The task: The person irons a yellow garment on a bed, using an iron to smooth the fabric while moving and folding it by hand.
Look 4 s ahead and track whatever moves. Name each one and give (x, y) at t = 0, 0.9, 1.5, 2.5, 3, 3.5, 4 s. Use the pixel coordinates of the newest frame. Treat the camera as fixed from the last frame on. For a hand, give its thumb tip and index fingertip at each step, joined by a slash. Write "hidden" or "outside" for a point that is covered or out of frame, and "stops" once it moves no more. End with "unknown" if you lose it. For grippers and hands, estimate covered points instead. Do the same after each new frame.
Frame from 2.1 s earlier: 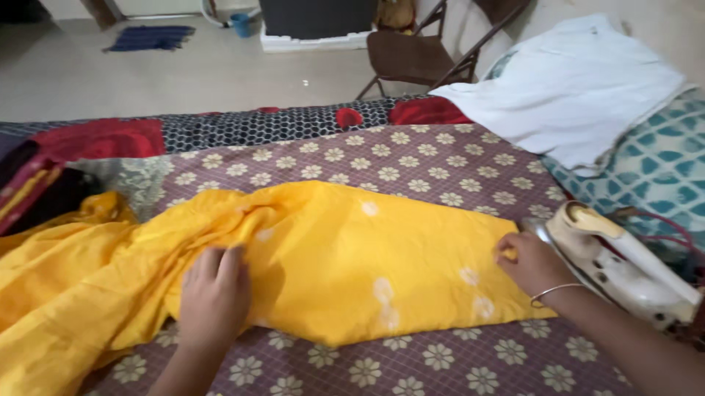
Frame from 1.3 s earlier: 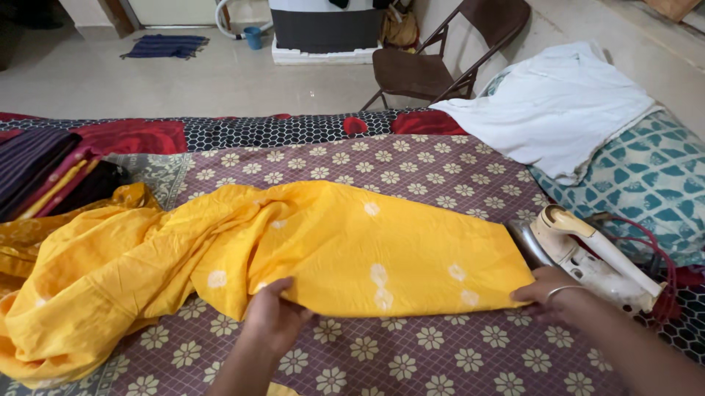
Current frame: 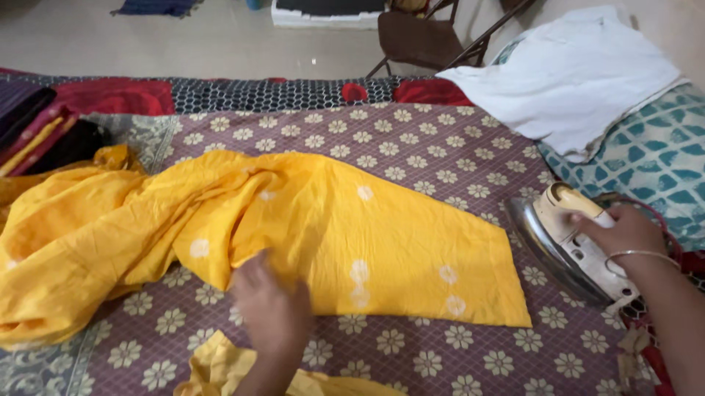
white electric iron: (578, 244) (491, 259) (525, 303) (376, 309) (428, 316) (421, 275) (392, 252)
left hand: (290, 286)/(265, 263) (324, 290)/(317, 260) (322, 295)/(312, 262) (300, 282)/(295, 248) (309, 290)/(298, 253) (326, 310)/(302, 251) (330, 309)/(303, 255)
right hand: (569, 221)/(608, 224) (486, 227)/(497, 226) (507, 278)/(525, 262) (353, 310)/(373, 281) (423, 313)/(420, 278) (408, 264)/(430, 242) (377, 235)/(398, 221)

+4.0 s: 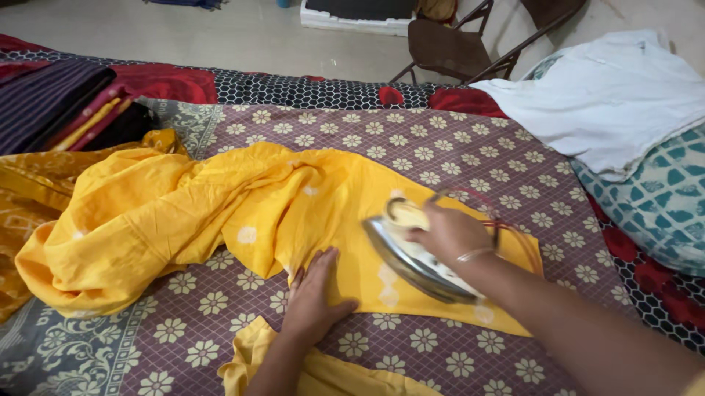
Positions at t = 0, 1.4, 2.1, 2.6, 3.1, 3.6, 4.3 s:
white electric iron: (424, 253) (484, 255) (466, 206) (474, 297) (392, 207) (413, 254) (424, 309)
left hand: (356, 305)/(332, 250) (355, 308)/(333, 253) (355, 308)/(338, 254) (356, 309)/(335, 255) (355, 304)/(333, 251) (356, 303)/(331, 243) (321, 260)/(307, 236)
right hand: (407, 236)/(427, 224) (473, 230)/(495, 225) (455, 179)/(478, 177) (462, 266)/(490, 254) (385, 185)/(405, 175) (401, 226)/(424, 215) (416, 298)/(426, 274)

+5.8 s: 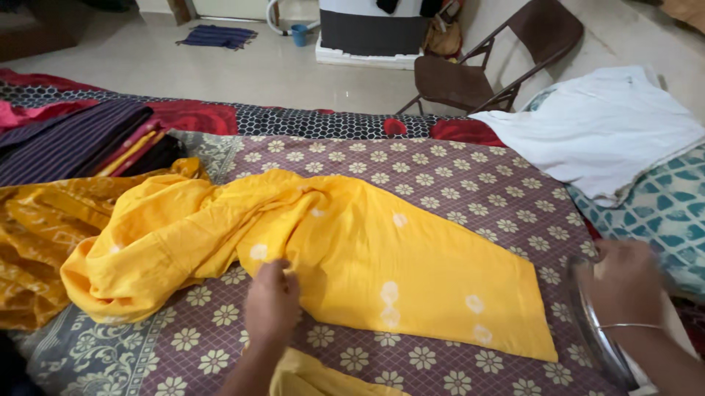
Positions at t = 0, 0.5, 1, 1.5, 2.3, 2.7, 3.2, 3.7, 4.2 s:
yellow tie-dye pants: (292, 231) (293, 234) (313, 242) (337, 218) (355, 240) (347, 223) (339, 239) (353, 237) (362, 208)
white electric iron: (622, 324) (605, 298) stops
left hand: (301, 281)/(293, 265) (191, 273)/(152, 270) (141, 241)/(130, 230) (247, 93)/(202, 55) (291, 225)/(278, 216) (241, 183)/(210, 173) (254, 230)/(236, 230) (329, 210)/(317, 208) (308, 241)/(307, 238)
right hand: (581, 270)/(599, 253) (397, 251)/(428, 202) (517, 217)/(521, 215) (589, 196)/(587, 200) (383, 214)/(394, 194) (395, 213)/(400, 215) (418, 199)/(425, 190) (463, 224)/(465, 210) (476, 238)/(480, 235)

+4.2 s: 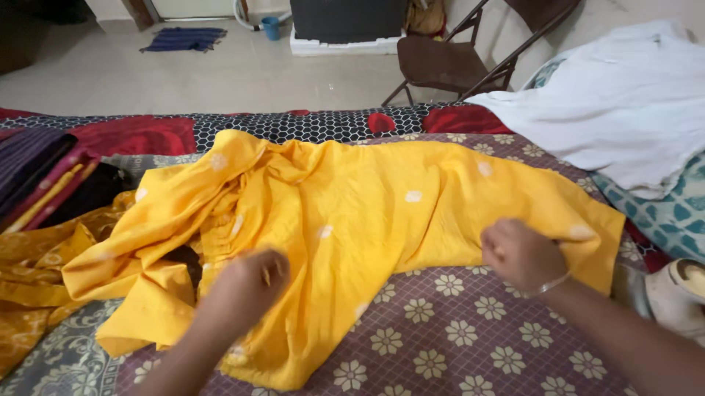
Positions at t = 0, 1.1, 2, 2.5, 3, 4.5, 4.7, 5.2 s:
yellow tie-dye pants: (347, 220) (354, 269) (349, 259) stops
white electric iron: (666, 295) (666, 295) (666, 295) (666, 295) (683, 347) (457, 218) (468, 236) (544, 381)
left hand: (281, 276)/(280, 272) (231, 380)/(226, 377) (342, 254)/(330, 231) (376, 335)/(363, 287) (390, 387)/(372, 346) (385, 380)/(361, 321) (385, 382)/(360, 323) outside/(326, 371)
right hand: (486, 245)/(490, 240) (590, 344)/(566, 330) (413, 249)/(417, 218) (460, 321)/(458, 271) (680, 292)/outside (451, 173)/(475, 185) (454, 192)/(483, 197) (527, 346)/(548, 340)

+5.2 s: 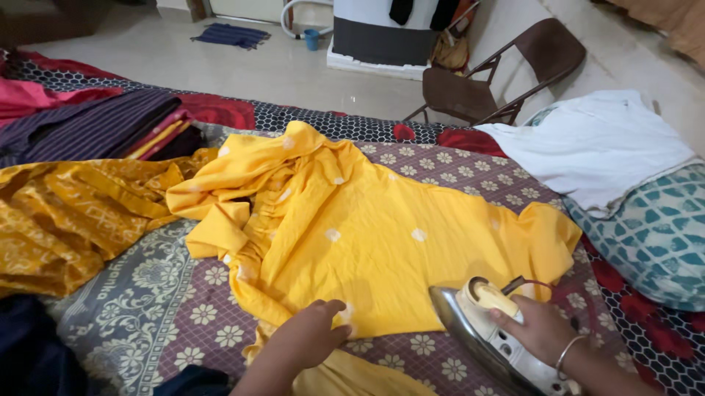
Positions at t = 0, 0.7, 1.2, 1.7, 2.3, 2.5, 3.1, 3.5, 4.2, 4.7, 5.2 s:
white electric iron: (501, 335) (406, 215) (452, 325) (380, 241) (414, 300) (411, 312) (336, 317) (432, 313) (328, 222) (341, 295) (343, 202)
left hand: (347, 331)/(340, 308) (311, 279)/(313, 280) (314, 280)/(312, 282) (307, 270)/(310, 272) (300, 270)/(302, 270) (297, 271)/(295, 278) (295, 267)/(284, 270) (308, 285)/(289, 284) (307, 281)/(289, 284) (307, 291)/(288, 288) (311, 291)/(288, 287)
right hand: (492, 313)/(509, 315) (404, 184)/(426, 191) (442, 300)/(459, 305) (375, 208)/(403, 216) (416, 287)/(425, 275) (418, 307)/(421, 294) (335, 321)/(352, 305) (429, 304)/(447, 293) (329, 192)/(343, 209) (343, 272)/(372, 271) (345, 181)/(367, 180)

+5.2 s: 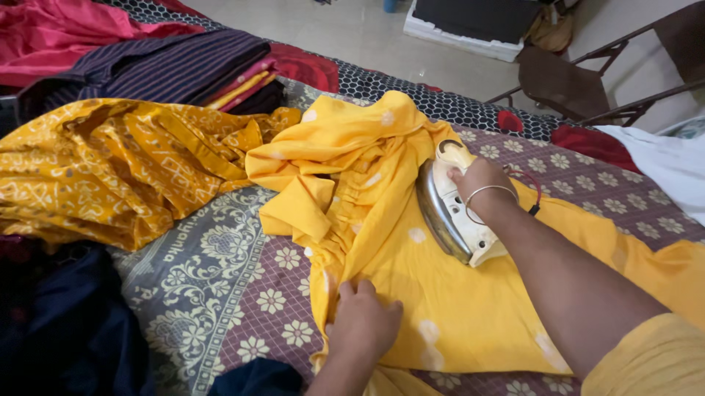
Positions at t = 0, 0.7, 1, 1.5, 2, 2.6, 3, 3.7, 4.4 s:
yellow tie-dye pants: (424, 253) (424, 253) (424, 253) (424, 253) (424, 253) (424, 253) (429, 241) (518, 254) (559, 308)
white electric iron: (460, 206) (552, 308) (534, 213) (613, 337) outside outside outside outside outside
left hand: (399, 305)/(366, 289) (479, 314)/(468, 272) (482, 313)/(471, 268) (473, 325)/(470, 284) (462, 377)/(465, 299) (449, 382)/(454, 302) (340, 307)/(326, 296) outside (538, 297)/(503, 261)
right hand: (448, 173)/(473, 176) (543, 266)/(571, 279) (526, 183)/(547, 192) (602, 303)/(632, 302) (565, 395)/(558, 356) outside/(691, 395) outside (656, 367)/(672, 319) outside

